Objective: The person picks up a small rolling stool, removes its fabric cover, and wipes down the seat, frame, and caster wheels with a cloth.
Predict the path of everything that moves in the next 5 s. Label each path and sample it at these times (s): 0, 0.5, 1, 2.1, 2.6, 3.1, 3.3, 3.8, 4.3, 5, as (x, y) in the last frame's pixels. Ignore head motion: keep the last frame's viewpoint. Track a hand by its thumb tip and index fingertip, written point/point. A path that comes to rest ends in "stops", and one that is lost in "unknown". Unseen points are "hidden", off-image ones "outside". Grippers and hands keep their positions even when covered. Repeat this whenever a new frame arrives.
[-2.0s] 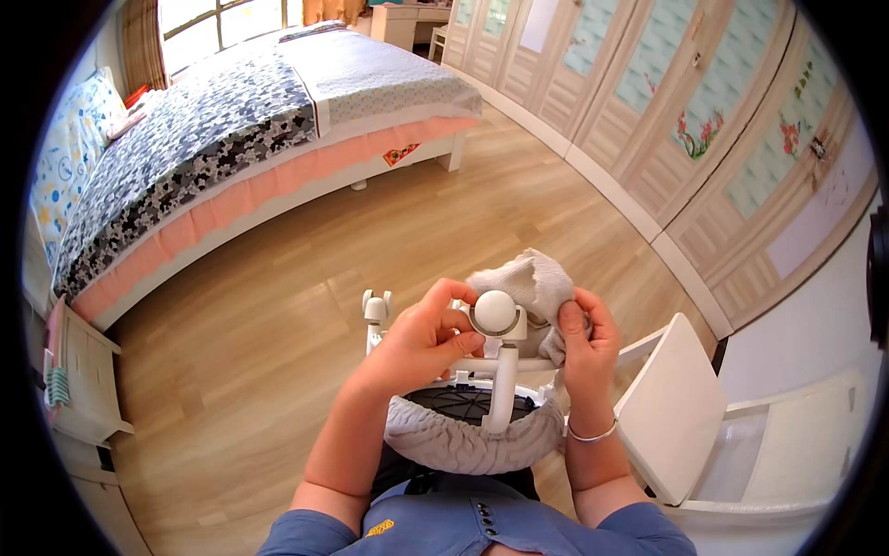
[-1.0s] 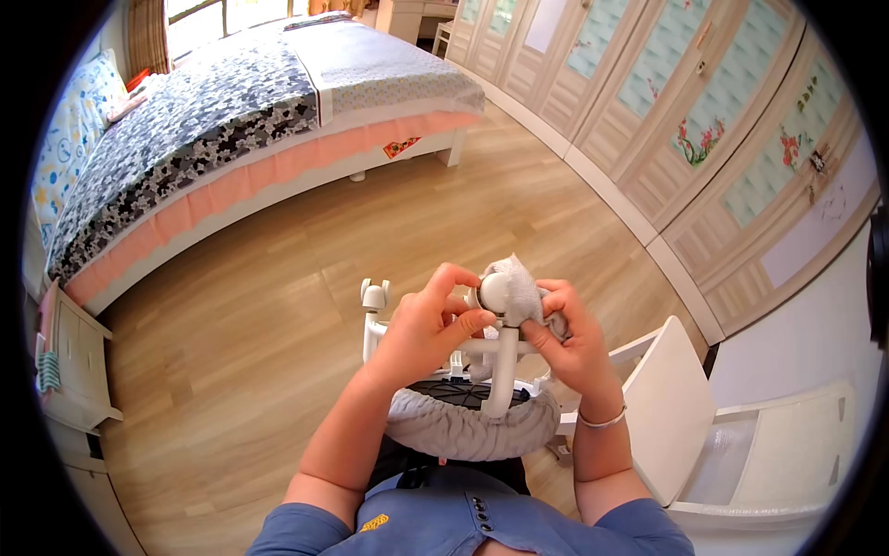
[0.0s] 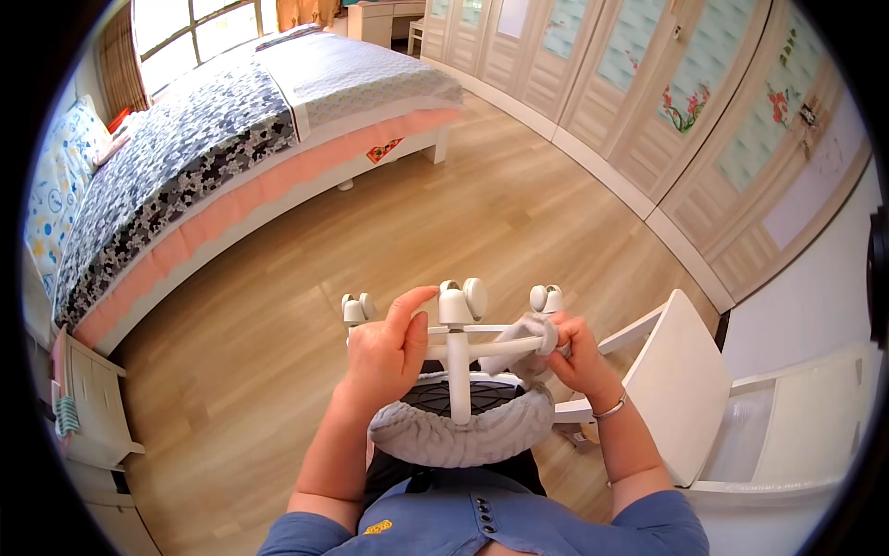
white rolling stool: (458, 368) (455, 368) (453, 364) (510, 370) (467, 347) (466, 344) (465, 345) (465, 345) (466, 351) (459, 378)
gray quilted seat cover: (461, 441) (463, 436) (461, 432) (513, 445) (483, 417) (472, 412) (472, 412) (479, 409) (469, 414) (461, 452)
light gray cleaning cloth: (528, 342) (572, 341) (499, 331) (608, 329) (632, 323) (536, 322) (537, 355) (523, 311) (524, 307) (550, 349)
left hand: (422, 315)/(430, 290) (428, 309)/(419, 329) (423, 307)/(415, 330) (501, 378)/(484, 365) (446, 312)/(415, 341) (441, 307)/(411, 338) (437, 310)/(411, 340) (423, 305)/(405, 335) (385, 305)/(376, 339) (437, 358)/(407, 369)
right hand: (526, 359)/(545, 340) (484, 347)/(487, 333) (507, 338)/(511, 328) (536, 330)/(543, 337) (694, 307)/(675, 284) (524, 353)/(529, 340) (540, 379)/(542, 369) (521, 327)/(525, 313) (513, 323)/(516, 290) (547, 337)/(550, 313)

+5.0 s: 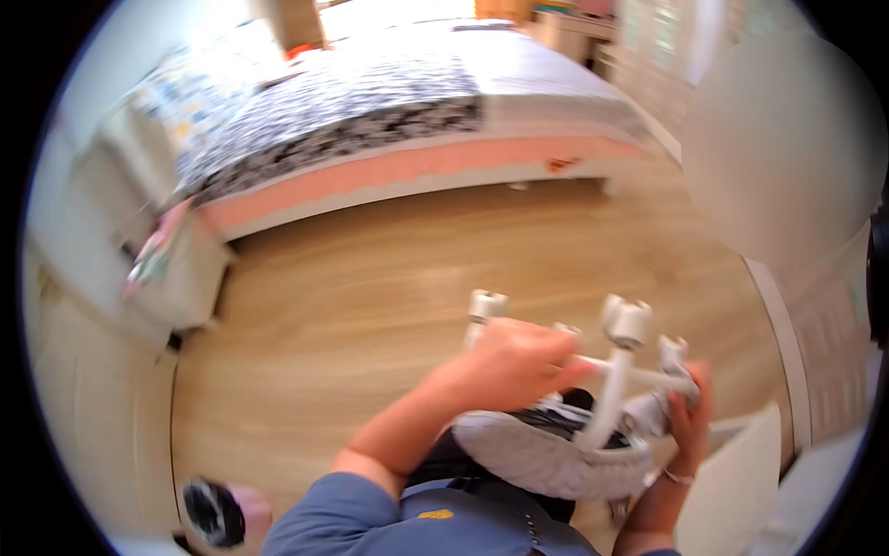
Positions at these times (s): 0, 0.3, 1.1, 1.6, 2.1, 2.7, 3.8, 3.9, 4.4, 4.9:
white rolling stool: (583, 395) (575, 415) (459, 502) (463, 421) (469, 360) (456, 350) (491, 349) (491, 343) (505, 334) (500, 344)
gray quilted seat cover: (549, 461) (553, 479) (443, 540) (460, 478) (465, 442) (451, 426) (477, 422) (477, 420) (491, 408) (486, 411)
light gray cleaning cloth: (664, 403) (660, 400) (541, 469) (569, 376) (577, 331) (540, 316) (588, 345) (622, 344) (723, 294) (573, 355)
left hand: (583, 365)/(551, 365) (593, 390)/(558, 388) (487, 474)/(461, 463) (494, 373)/(460, 384) (448, 305)/(431, 339) (391, 304)/(392, 338) (468, 320)/(470, 302) (464, 316)/(463, 298) stops
right hand: (667, 390)/(678, 369) (667, 394)/(676, 371) (536, 471)/(539, 445) (541, 385)/(566, 357) (558, 345)/(589, 313) (530, 324)/(547, 301) (607, 317)/(613, 303) (675, 297)/(675, 288) (735, 300)/(731, 283) (560, 388)/(566, 376)

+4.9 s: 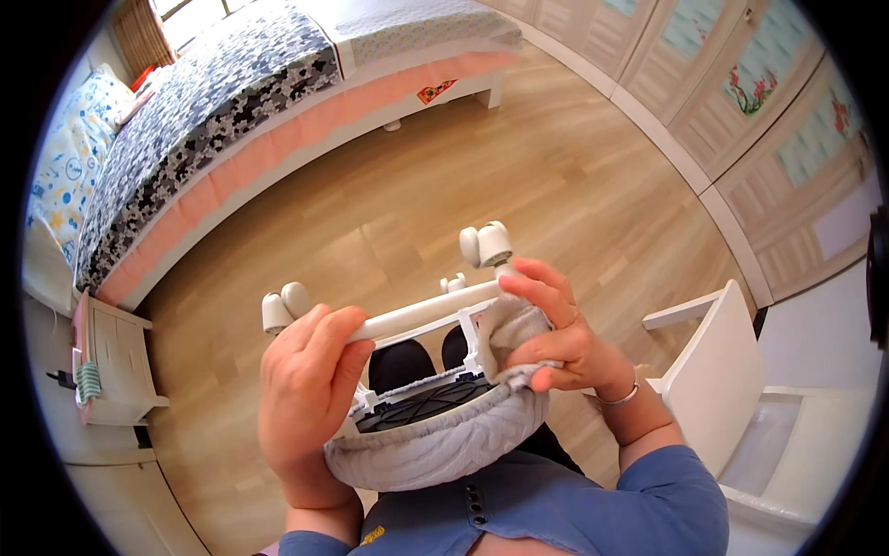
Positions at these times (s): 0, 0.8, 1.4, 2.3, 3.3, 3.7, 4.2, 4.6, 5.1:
white rolling stool: (424, 364) (396, 383) (409, 381) (468, 394) (447, 401) (433, 423) (438, 456) (419, 485) (357, 428)
gray quilted seat cover: (442, 450) (436, 458) (426, 450) (442, 451) (464, 454) (460, 463) (463, 471) (448, 475) (413, 423)
light gray cleaning cloth: (517, 334) (514, 346) (503, 354) (494, 295) (502, 319) (492, 328) (498, 338) (500, 325) (475, 293)
left hand: (367, 336)/(356, 324) (379, 349)/(367, 333) (344, 337)/(333, 325) (336, 348)/(325, 332) (410, 438)/(400, 414) (420, 452)/(397, 441) (425, 454)/(382, 458) (397, 454)/(351, 455) (325, 389)/(313, 402)
right hand: (516, 384)/(516, 357) (537, 412)/(530, 363) (533, 415)/(497, 363) (498, 319)/(488, 297) (467, 343)/(497, 302) (455, 355)/(487, 313) (458, 362)/(491, 324) (452, 352)/(481, 312) (432, 317)/(466, 283)

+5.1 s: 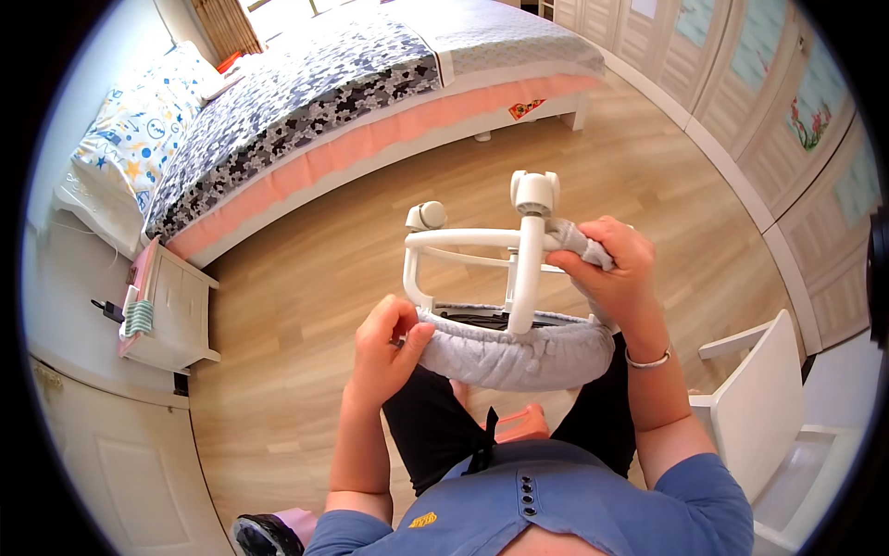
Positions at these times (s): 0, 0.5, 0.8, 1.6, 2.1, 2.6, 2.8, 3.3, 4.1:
white rolling stool: (511, 286) (488, 291) (490, 327) (507, 351) (515, 347) (510, 351) (510, 351) (510, 351) (516, 358)
gray quilted seat cover: (511, 356) (491, 340) (491, 350) (507, 360) (515, 356) (512, 345) (523, 343) (549, 358) (761, 385)
light gray cleaning cloth: (581, 243) (576, 278) (557, 315) (556, 336) (566, 321) (555, 338) (554, 336) (580, 350) (751, 456)
left hand: (432, 321)/(416, 333) (418, 303)/(425, 311) (444, 295)/(450, 309) (483, 317)/(481, 328) (484, 328)/(483, 338) (472, 310)/(469, 327) (515, 330)/(512, 350) (533, 371)/(529, 373) (471, 353)/(470, 362)
right hand: (545, 259)/(575, 234) (552, 269)/(565, 259) (542, 292)/(546, 297) (547, 325)/(547, 333) (566, 312)/(569, 308) (542, 344)/(561, 336) (542, 341)/(561, 332) (573, 337)/(574, 332) (774, 409)/(788, 423)

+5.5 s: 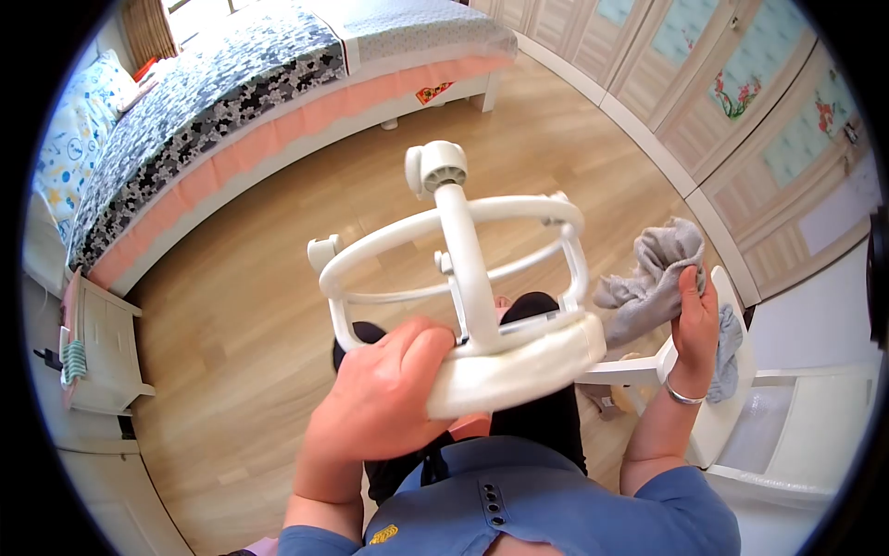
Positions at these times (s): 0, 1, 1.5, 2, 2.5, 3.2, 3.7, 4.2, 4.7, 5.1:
white rolling stool: (465, 299) (443, 334) (400, 353) (390, 352) (415, 321) (416, 324) (418, 320) (428, 335) (492, 322) (460, 320)
light gray cleaning cloth: (653, 278) (478, 371) (511, 385) (499, 363) (486, 339) (494, 318) (435, 368) (539, 307) (539, 355) (562, 354)
left hand: (451, 396)/(449, 350) (414, 424)/(426, 395) (400, 438)/(404, 410) (410, 431)/(407, 404) (406, 405)/(399, 371) (361, 406)/(332, 374) (403, 403)/(384, 376) (421, 407)/(393, 368) (501, 418)/(488, 372) (500, 437)/(501, 376)
right hand: (689, 266)/(672, 244) (498, 386)/(481, 374) (529, 407)/(520, 405) (504, 385)/(498, 389) (507, 361)/(496, 359) (517, 364)/(510, 362) (457, 370)/(431, 368) (539, 368)/(505, 362) (554, 367)/(525, 360) (550, 316)/(525, 315)

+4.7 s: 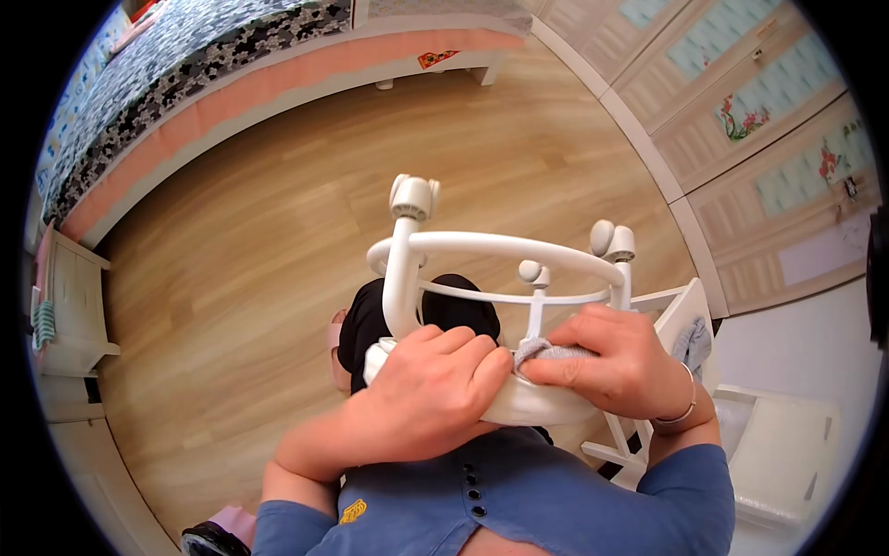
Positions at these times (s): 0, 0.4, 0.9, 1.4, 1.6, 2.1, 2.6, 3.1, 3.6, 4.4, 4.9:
white rolling stool: (503, 320) (471, 315) (445, 344) (453, 367) (445, 365) (442, 357) (463, 353) (433, 354) (450, 319) (487, 338) (490, 330)
light gray cleaning cloth: (547, 359) (564, 356) (538, 376) (472, 413) (458, 411) (475, 408) (500, 406) (547, 392) (572, 382) (569, 346) (609, 328)
left hand: (499, 416)/(495, 372) (499, 436)/(510, 378) (462, 430)/(471, 409) (465, 447)/(483, 442) (455, 441)/(473, 441) (451, 442)/(465, 444) (405, 414)/(378, 358) (407, 414)/(388, 396) (451, 401)/(430, 379) (498, 400)/(495, 401) (504, 397)/(501, 400)
right hand: (559, 371)/(535, 363) (558, 318)/(530, 312) (528, 353)/(512, 344) (494, 435)/(474, 432) (497, 427)/(474, 429) (499, 417)/(485, 417) (519, 412)/(502, 414) (553, 399)/(529, 404) (565, 354)/(557, 353) (593, 365)/(574, 352) (633, 321)/(632, 301)

